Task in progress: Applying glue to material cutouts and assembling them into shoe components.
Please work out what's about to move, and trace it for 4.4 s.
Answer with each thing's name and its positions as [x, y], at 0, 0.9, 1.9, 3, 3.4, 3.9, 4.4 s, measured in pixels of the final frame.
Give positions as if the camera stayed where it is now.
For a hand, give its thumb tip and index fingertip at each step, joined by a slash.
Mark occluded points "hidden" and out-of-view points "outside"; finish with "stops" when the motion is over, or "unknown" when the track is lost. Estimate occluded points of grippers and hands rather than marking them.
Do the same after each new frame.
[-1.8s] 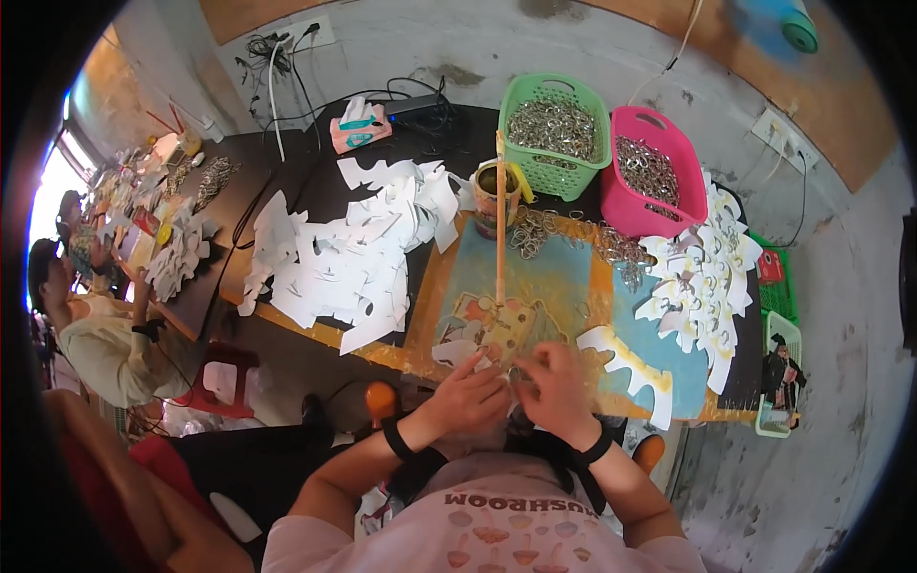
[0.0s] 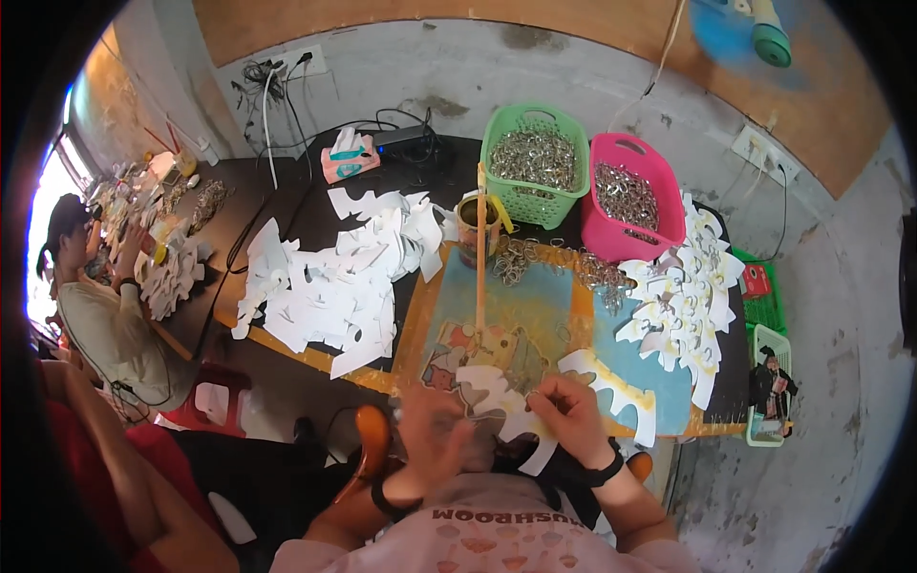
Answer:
white notched cutout with yellow glue: [510, 405] [484, 400] [501, 399] [498, 429] [496, 430] [493, 427] [479, 413]
left hand: [476, 422]/[458, 402] [505, 425]/[492, 419] [504, 429]/[495, 423] [497, 427]/[490, 435] [483, 418]/[480, 436] [488, 408]/[496, 430] [474, 405]/[480, 427]
right hand: [528, 401]/[531, 407] [519, 419]/[522, 409] [514, 415]/[523, 373] [514, 413]/[517, 425] [507, 420]/[508, 429] [510, 411]/[505, 416] [495, 422]/[500, 415]

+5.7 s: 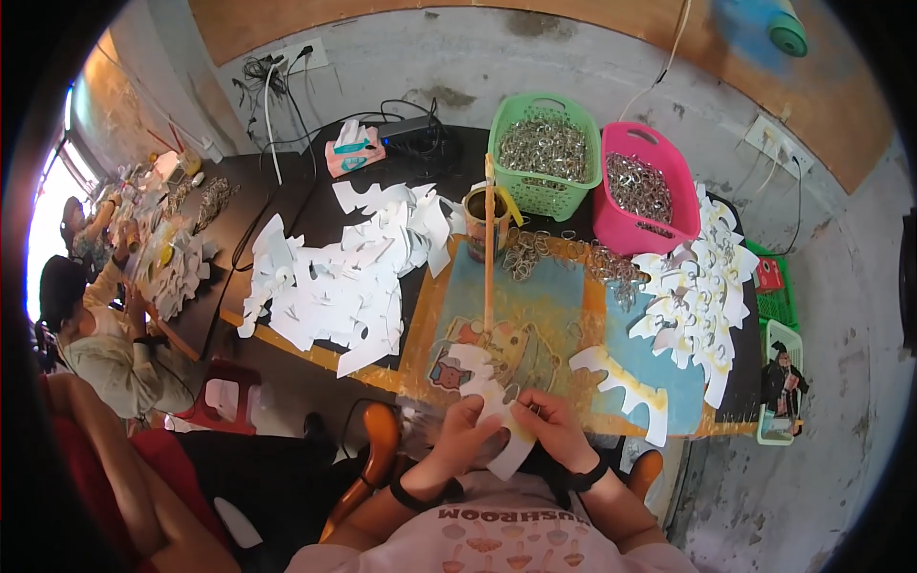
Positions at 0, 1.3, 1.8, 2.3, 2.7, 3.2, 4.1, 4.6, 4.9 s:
white notched cutout with yellow glue: [499, 405] [492, 394] [502, 400] [516, 400] [523, 407] [529, 407] [530, 415] stops
small metal ring: hidden hidden [528, 404] hidden hidden hidden hidden [548, 407] [543, 405]
left hand: [499, 408]/[504, 412] [506, 415]/[499, 393] [518, 434]/[510, 408] [528, 410]/[541, 385] [527, 412]/[534, 405] [522, 418]/[528, 416] [514, 423]/[534, 415] stops
right hand: [514, 413]/[514, 416] [526, 409]/[530, 398] [537, 405]/[540, 399] [545, 408]/[543, 403] [547, 421]/[544, 412] [553, 417]/[543, 405] [555, 424]/[542, 410] [571, 435]/[556, 412] [562, 431]/[553, 399]

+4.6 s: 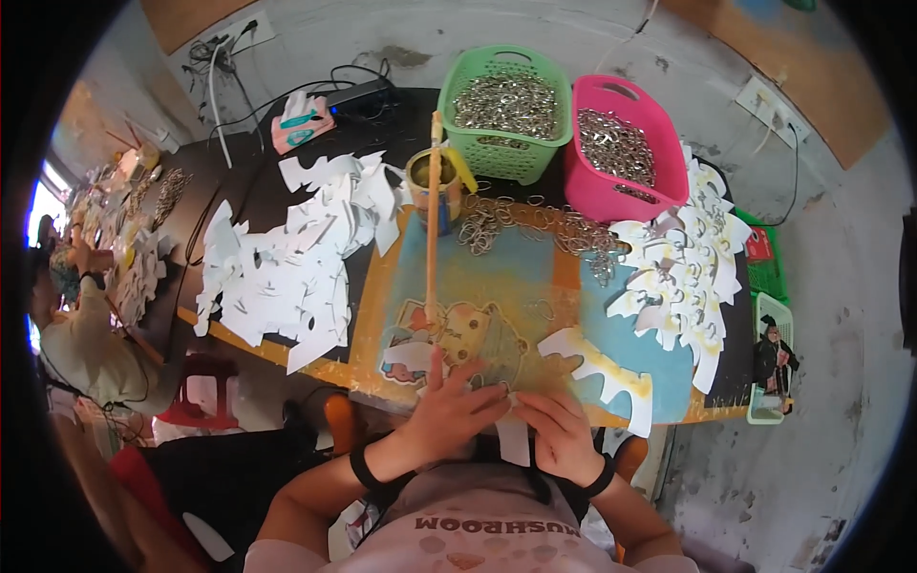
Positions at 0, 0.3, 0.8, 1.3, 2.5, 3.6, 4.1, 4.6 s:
white notched cutout with yellow glue: [506, 415] [501, 411] [498, 412] [493, 411] [488, 407] [502, 459] [507, 445] [514, 443]
small metal ring: [513, 398] [508, 397] [509, 396] [506, 398] hidden [501, 442] [493, 419] [499, 408]
left hand: [479, 415]/[501, 404] [474, 417]/[499, 405] [480, 406]/[499, 400] [468, 412]/[483, 405] [469, 425]/[487, 405] [497, 471]/[493, 463] [490, 446]/[482, 452] [493, 437]/[485, 437]
right hand: [540, 429]/[521, 406] [531, 424]/[517, 391] [531, 422]/[517, 391] [521, 431]/[505, 407] [514, 402]/[522, 388] [511, 449]/[512, 446] [500, 450]/[489, 431] [506, 424]/[490, 419]

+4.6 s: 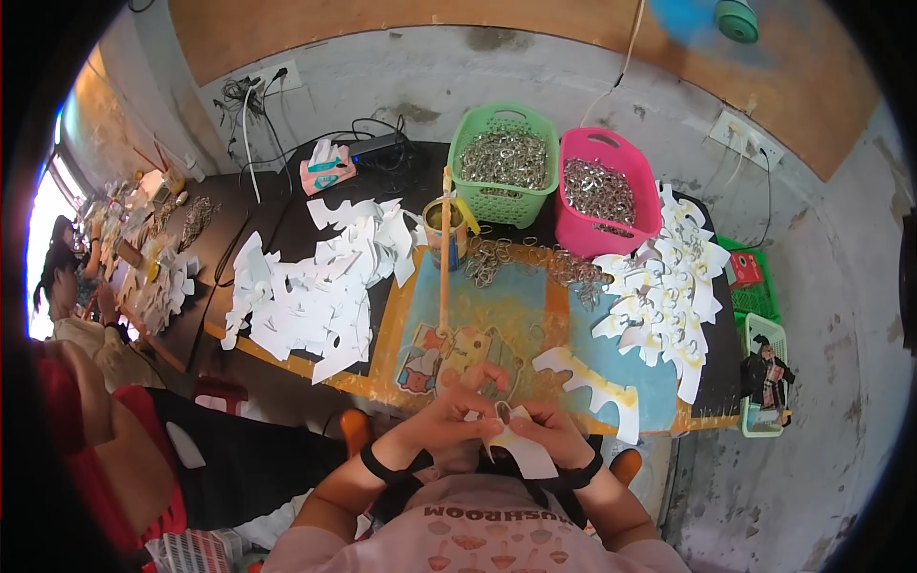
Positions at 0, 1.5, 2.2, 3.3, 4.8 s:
white notched cutout with yellow glue: [516, 441] [489, 396] [502, 372] stops
left hand: [498, 434]/[491, 435] [524, 443]/[529, 428] [503, 420]/[498, 403] [513, 451]/[504, 431] [498, 427]/[500, 419]
right hand: [509, 425]/[496, 423] [504, 431]/[489, 397] [508, 383]/[506, 355] [514, 447]/[514, 442] [534, 406]/[534, 389]

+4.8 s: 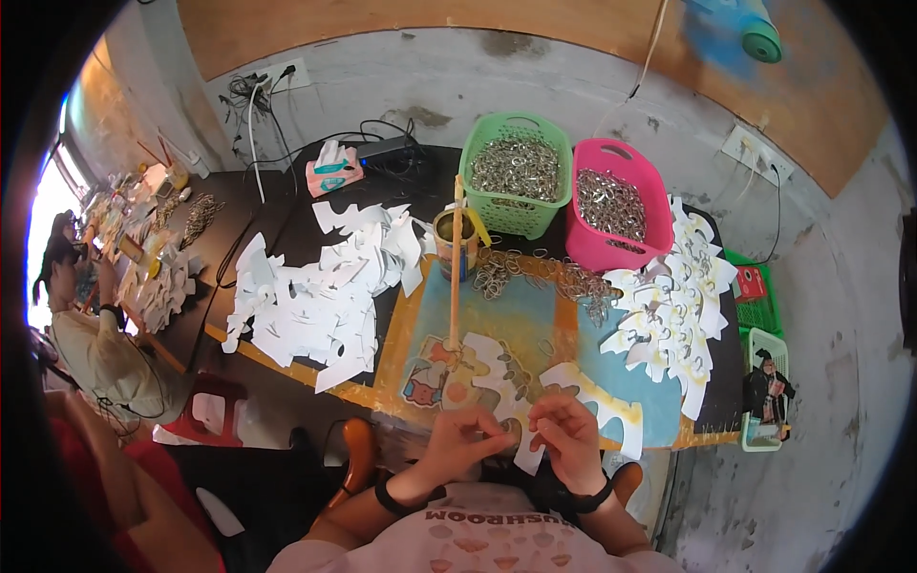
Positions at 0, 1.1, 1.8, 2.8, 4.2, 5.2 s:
left hand: [503, 442]/[505, 434] [510, 430]/[491, 422] [518, 443]/[506, 426] [527, 438]/[535, 421] [454, 400]/[452, 410] [490, 443]/[480, 435]
right hand: [540, 422]/[540, 405] [522, 433]/[514, 423] [525, 442]/[526, 443] [538, 428]/[531, 426] [544, 462]/[503, 451] [509, 445]/[500, 427]

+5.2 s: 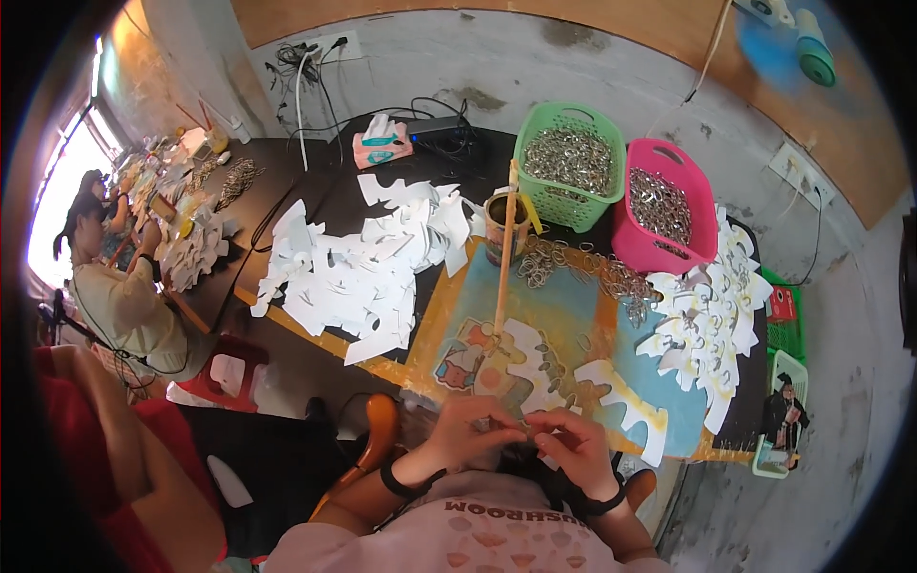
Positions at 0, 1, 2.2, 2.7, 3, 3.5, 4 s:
white notched cutout with yellow glue: [539, 384] [539, 386] [478, 380] [504, 388] [492, 377] [514, 398] [511, 395]
small metal ring: [526, 427] hidden hidden hidden hidden [514, 382] [522, 393]
left hand: [518, 432]/[509, 424] [514, 335]/[500, 315] [464, 369]/[461, 370] [515, 423]/[512, 408] [519, 429]/[500, 390] [503, 397]/[506, 371] [513, 406]/[509, 394]
right hand: [537, 437]/[530, 417] [546, 406]/[548, 391] [489, 418]/[492, 382] [531, 388]/[512, 373] [525, 385]/[508, 363] [527, 397]/[517, 379] [534, 399]/[534, 391]

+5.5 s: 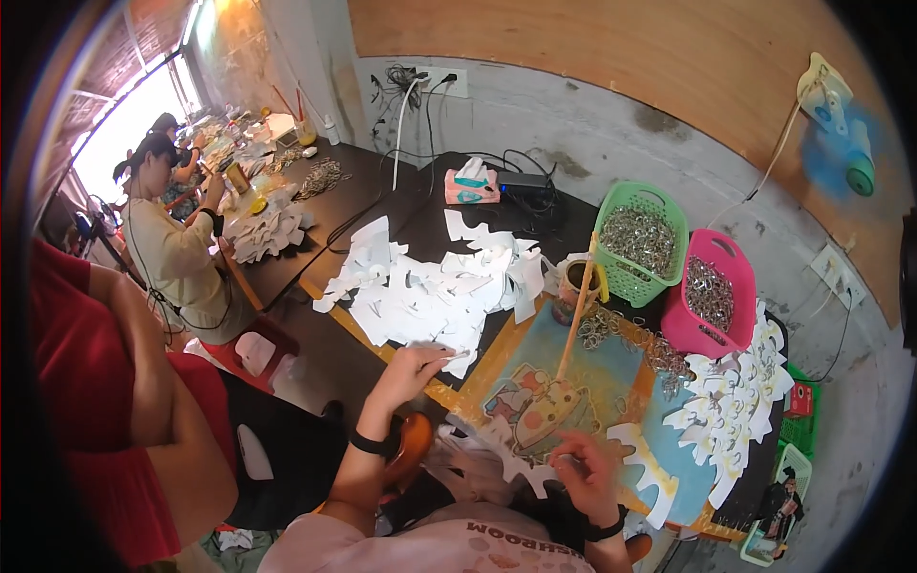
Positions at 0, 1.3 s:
plain white cutout: [449, 361] [511, 391]
left hand: [445, 362]/[449, 352] [495, 385]/[511, 379]
right hand: [558, 460]/[557, 443] [528, 432]/[525, 417]

